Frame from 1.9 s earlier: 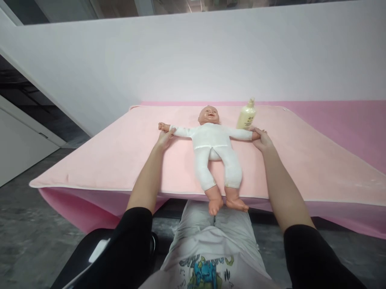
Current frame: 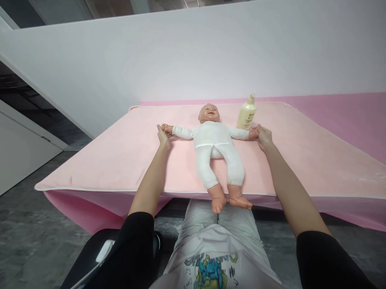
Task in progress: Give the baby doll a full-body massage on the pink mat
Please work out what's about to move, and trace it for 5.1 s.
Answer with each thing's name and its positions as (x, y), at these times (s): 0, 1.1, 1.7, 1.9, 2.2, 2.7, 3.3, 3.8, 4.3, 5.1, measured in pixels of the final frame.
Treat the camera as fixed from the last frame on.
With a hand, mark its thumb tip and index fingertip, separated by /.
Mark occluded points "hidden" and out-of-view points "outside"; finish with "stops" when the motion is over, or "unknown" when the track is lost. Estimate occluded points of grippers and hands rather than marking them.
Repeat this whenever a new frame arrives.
left hand: (157, 122)/(169, 125) (175, 123)/(173, 126) (166, 121)/(173, 127) (166, 124)/(167, 128) (172, 125)/(170, 128) (160, 123)/(170, 129) (171, 124)/(172, 127) (176, 126)/(172, 126) (172, 125)/(172, 127) (169, 125)/(172, 130)
right hand: (257, 123)/(253, 128) (254, 123)/(252, 129) (259, 120)/(252, 130) (257, 123)/(257, 133) (248, 129)/(253, 129) (256, 127)/(255, 132) (251, 128)/(253, 131) (249, 129)/(251, 130) (255, 129)/(253, 132) (253, 128)/(253, 131)

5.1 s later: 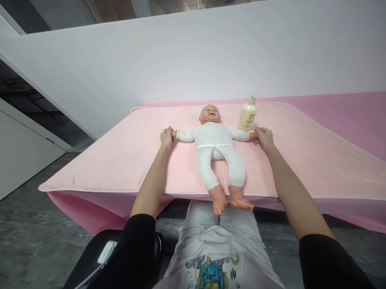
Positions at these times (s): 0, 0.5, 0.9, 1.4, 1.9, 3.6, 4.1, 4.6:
left hand: (170, 126)/(173, 131) (179, 129)/(174, 127) (174, 126)/(172, 132) (171, 127)/(173, 131) (157, 127)/(167, 128) unknown

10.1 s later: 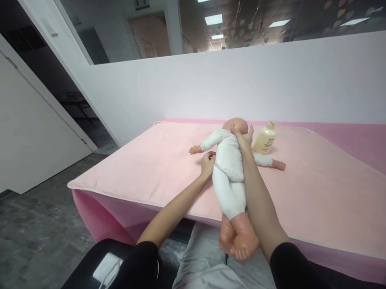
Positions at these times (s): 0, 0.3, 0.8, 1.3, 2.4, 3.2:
right hand: (231, 129)/(252, 126) (227, 135)/(244, 133) (231, 152)/(233, 148) (230, 163)/(237, 169) (239, 153)/(238, 146) (235, 146)/(234, 143)

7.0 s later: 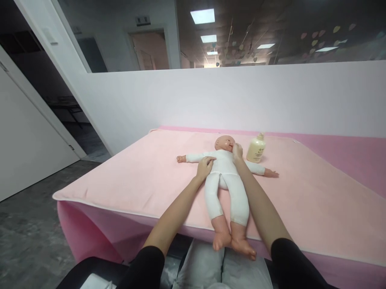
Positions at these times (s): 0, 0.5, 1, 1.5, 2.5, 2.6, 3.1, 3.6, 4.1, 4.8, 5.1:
left hand: (212, 161)/(217, 160) (211, 161)/(216, 160) (211, 161)/(215, 160) (211, 161)/(216, 161) (215, 151)/(218, 148) (217, 143)/(218, 138) (214, 139)/(214, 136) (218, 140)/(220, 134) stops
right hand: (234, 143)/(232, 142) (232, 143)/(232, 143) (231, 144)/(232, 143) (232, 143)/(229, 142) (226, 140)/(226, 138) (226, 140)/(226, 138) (219, 139)/(220, 138) (221, 139)/(222, 135) stops

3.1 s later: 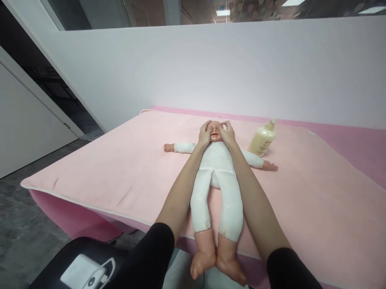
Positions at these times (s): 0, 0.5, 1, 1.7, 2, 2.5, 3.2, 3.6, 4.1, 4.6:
left hand: (211, 126)/(212, 121) (217, 126)/(219, 120) (215, 125)/(219, 121) (214, 125)/(219, 121) (218, 125)/(220, 121) (213, 126)/(219, 121) (219, 140)/(213, 123) (217, 136)/(214, 123) stops
right hand: (218, 126)/(219, 125) (221, 126)/(222, 121) (222, 123)/(221, 121) (222, 125)/(222, 121) (220, 125)/(223, 121) (222, 125)/(222, 121) (218, 138)/(226, 123) stops

